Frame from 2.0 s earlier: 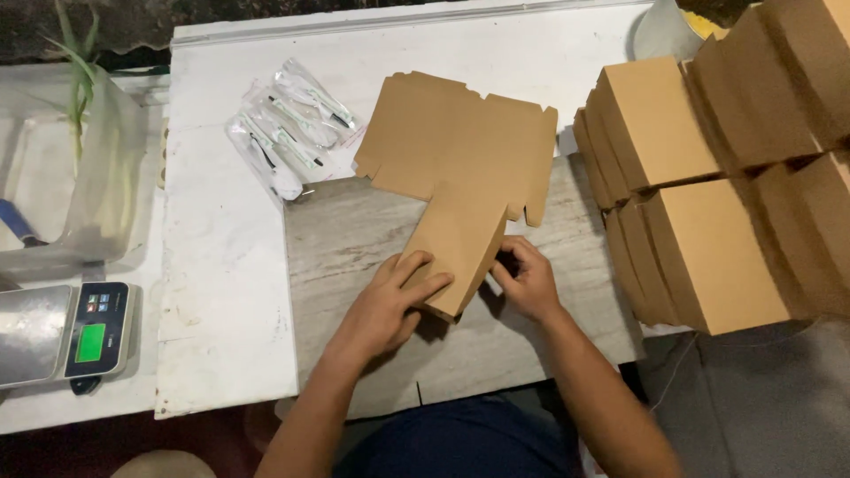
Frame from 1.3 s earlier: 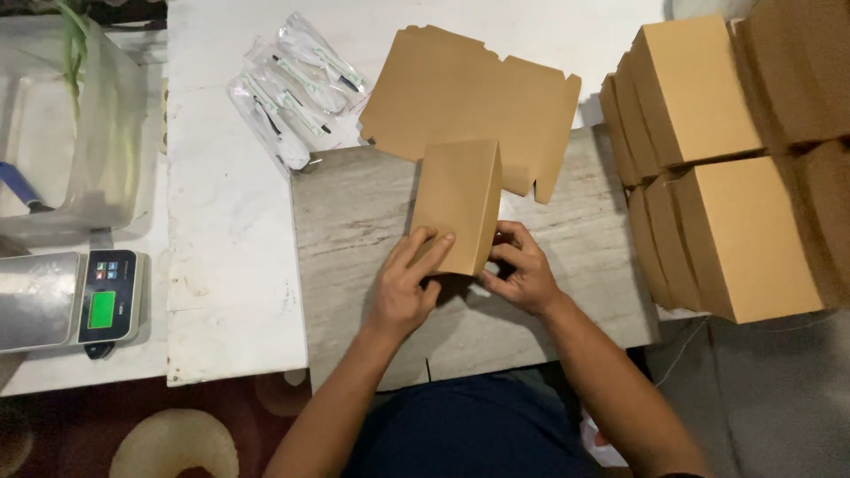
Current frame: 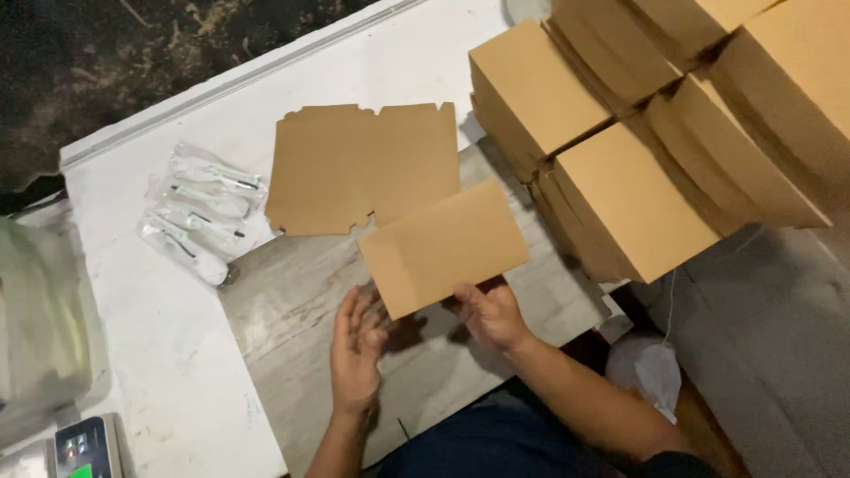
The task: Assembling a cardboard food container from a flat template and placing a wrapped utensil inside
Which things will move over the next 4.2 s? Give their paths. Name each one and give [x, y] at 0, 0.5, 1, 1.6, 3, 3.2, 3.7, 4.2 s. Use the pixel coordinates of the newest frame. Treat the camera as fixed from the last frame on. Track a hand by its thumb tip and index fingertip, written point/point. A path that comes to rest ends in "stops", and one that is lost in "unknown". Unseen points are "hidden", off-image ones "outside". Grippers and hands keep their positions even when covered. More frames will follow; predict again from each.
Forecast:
closed brown cardboard box: [444, 250] [466, 138] [546, 81] [555, 77] stops
foldable brown cardboard box template: [363, 165] [363, 165] [363, 165] [363, 165] [345, 193] [350, 196] [352, 201] [340, 207]
stack of flat cardboard templates: [363, 167] [363, 167] [363, 167] [363, 167] [351, 192] [357, 194] stops
left hand: [373, 330]/[356, 290] [385, 154]/[400, 164] [488, 47]/[475, 55] [413, 112]/[408, 119] [365, 294]/[361, 289] [366, 295]/[361, 290] [366, 298]/[362, 290] [373, 272]/[360, 250]
right hand: [460, 285]/[457, 255] [456, 327]/[457, 310] [454, 310]/[458, 308] [450, 321]/[448, 312] [411, 257]/[412, 220] [417, 250]/[421, 232] [418, 239]/[421, 238] [402, 273]/[394, 236]

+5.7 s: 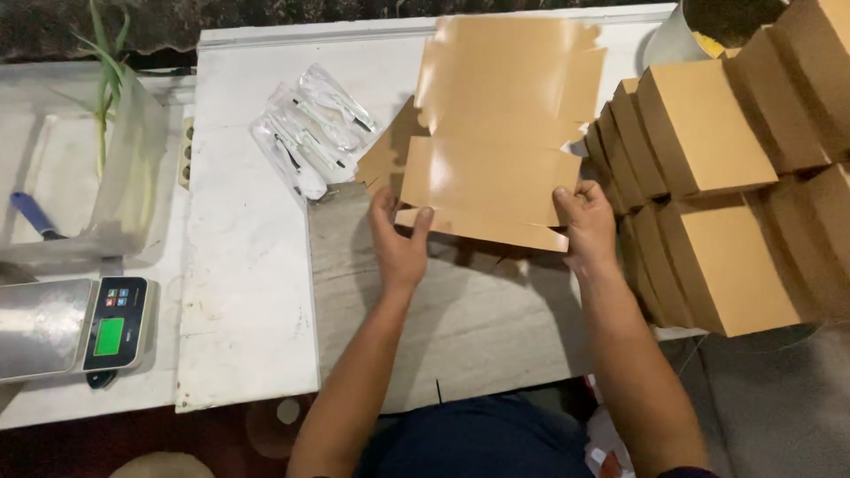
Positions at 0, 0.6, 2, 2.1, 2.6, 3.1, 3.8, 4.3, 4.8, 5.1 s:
foldable brown cardboard box template: [499, 139] [470, 190] [430, 179] [424, 183] [428, 183] [429, 181] [428, 178] [433, 182] stops
left hand: [426, 205]/[387, 187] [411, 218]/[411, 206] [470, 247]/[465, 239] [472, 248]/[467, 238] [473, 249]/[467, 238] [474, 251]/[467, 240] [480, 247]/[473, 237] [478, 250]/[468, 238] [468, 255]/[471, 240] [474, 256]/[475, 239]
right hand: [558, 186]/[569, 191] [532, 211]/[529, 209] [494, 233]/[498, 228] [483, 243]/[489, 232] [481, 240]/[490, 229] [478, 243]/[487, 227] [483, 239]/[490, 228] [480, 247]/[489, 241] stops

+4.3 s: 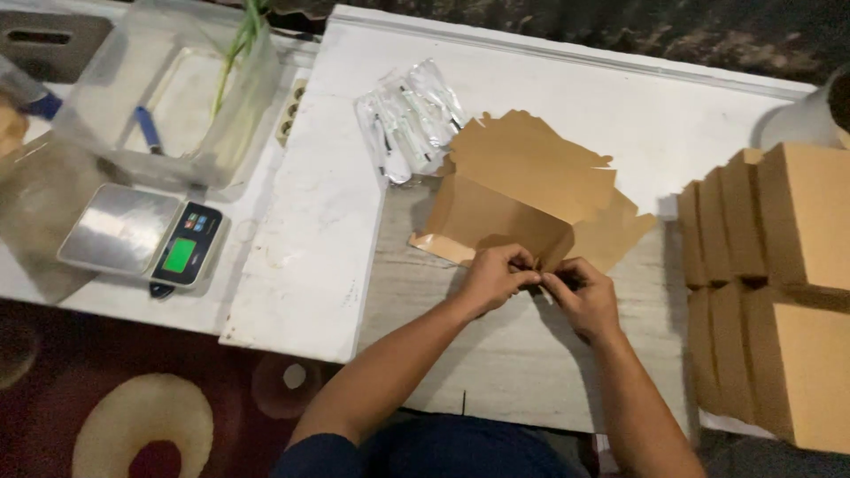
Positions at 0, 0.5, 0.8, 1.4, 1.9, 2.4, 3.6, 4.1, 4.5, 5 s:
foldable brown cardboard box template: [513, 199] [515, 200] [515, 200] [516, 200] [528, 204] [521, 204] [556, 201] [571, 204] [563, 192] [557, 194]
left hand: [539, 278]/[531, 263] [528, 280]/[535, 266] [533, 282]/[539, 266] [528, 274]/[537, 265] [528, 273]/[537, 264] [527, 278]/[533, 269] [498, 243]/[489, 237] [515, 262]/[513, 256] [524, 264]/[518, 259] [526, 272]/[521, 269]
right hand: [542, 275]/[552, 272] [541, 280]/[554, 277] [540, 277]/[553, 275] [538, 283]/[543, 279] [535, 285]/[539, 277] [534, 284]/[539, 274] [602, 256]/[618, 252] [529, 279]/[532, 273] [541, 272]/[543, 269] [538, 273]/[540, 265]

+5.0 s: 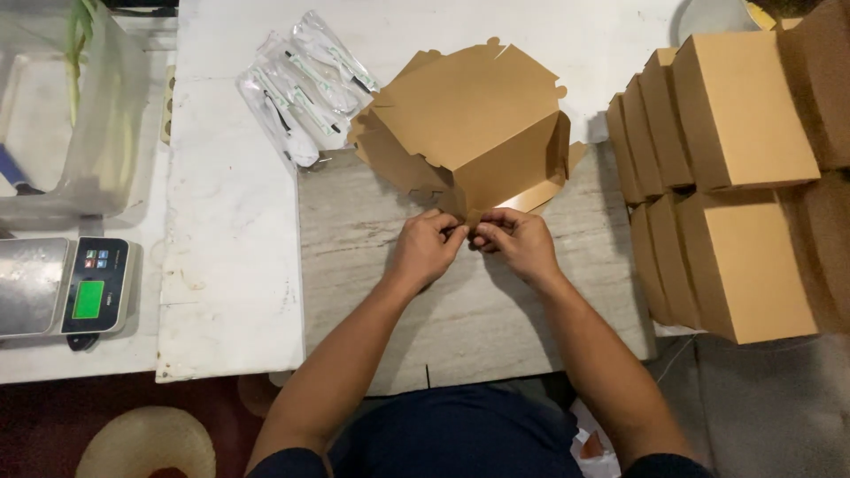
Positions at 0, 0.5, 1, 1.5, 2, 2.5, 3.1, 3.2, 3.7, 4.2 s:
foldable brown cardboard box template: [478, 139] [487, 136] [503, 144] [490, 146] [470, 169] [482, 162] [476, 171] [476, 171] [473, 172] [452, 162]
left hand: [464, 229]/[459, 227] [467, 240]/[457, 242] [470, 236]/[464, 235] [463, 228]/[448, 228] [391, 199]/[385, 199] [395, 206]/[391, 188] [391, 206]/[387, 188] [394, 200]/[390, 186] [424, 192]/[422, 184] [541, 159]/[511, 160]
right hand: [478, 227]/[479, 217] [476, 229]/[478, 223] [480, 224]/[474, 217] [471, 233]/[462, 208] [544, 197]/[563, 186] [516, 202]/[576, 170] [508, 205]/[540, 162] [508, 207]/[542, 162] [498, 217]/[536, 167] [482, 241]/[520, 182]

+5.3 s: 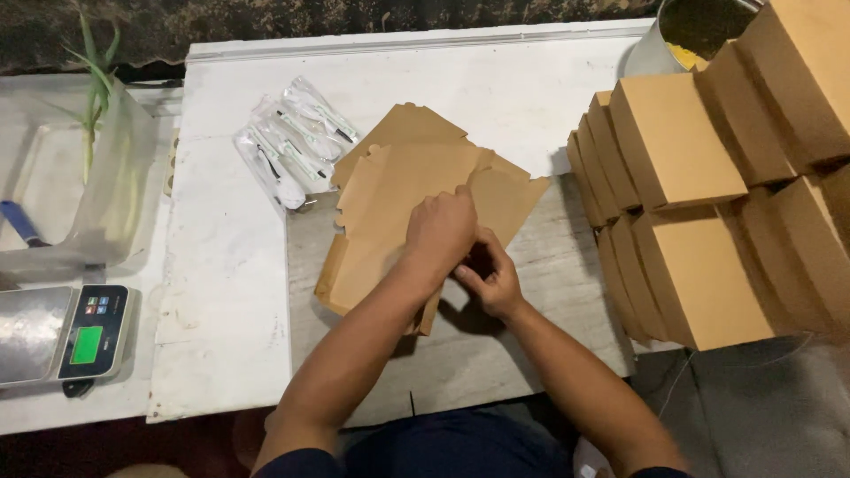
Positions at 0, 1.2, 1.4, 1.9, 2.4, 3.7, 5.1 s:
left hand: [471, 210]/[457, 208] [443, 251]/[443, 258] [444, 253]/[442, 262] [447, 255]/[442, 270] [451, 263]/[452, 264] [464, 255]/[464, 243] [459, 258]/[462, 250]
right hand: [457, 265]/[464, 235] [467, 248]/[470, 251] [464, 250]/[470, 252] [464, 252]/[475, 256] [464, 254]/[473, 253] [480, 243]/[497, 232] [472, 247]/[471, 243]

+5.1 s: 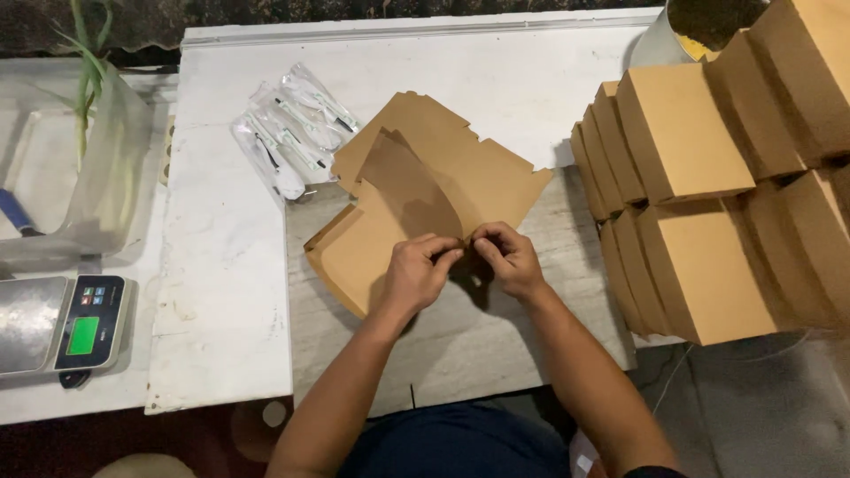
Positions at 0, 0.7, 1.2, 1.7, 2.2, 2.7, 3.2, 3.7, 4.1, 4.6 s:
foldable brown cardboard box template: [396, 219] [400, 215] [404, 212] [425, 202] [415, 175] [382, 216] [402, 215] [427, 204] [432, 201] [440, 194]
left hand: [461, 251]/[464, 243] [459, 262]/[454, 259] [457, 263]/[457, 267] [425, 280]/[429, 292] [433, 238]/[442, 215] [469, 221]/[466, 216] [446, 227]/[443, 230] [454, 228]/[455, 237] [467, 230]/[467, 243] [475, 247]/[468, 252]
right hand: [474, 240]/[472, 236] [469, 248]/[471, 241] [498, 233]/[491, 205] [495, 230]/[515, 195] [481, 239]/[513, 200] [465, 269]/[480, 239] [502, 241]/[501, 240] [502, 249]/[502, 243] [495, 275]/[496, 236] [492, 262]/[509, 257]

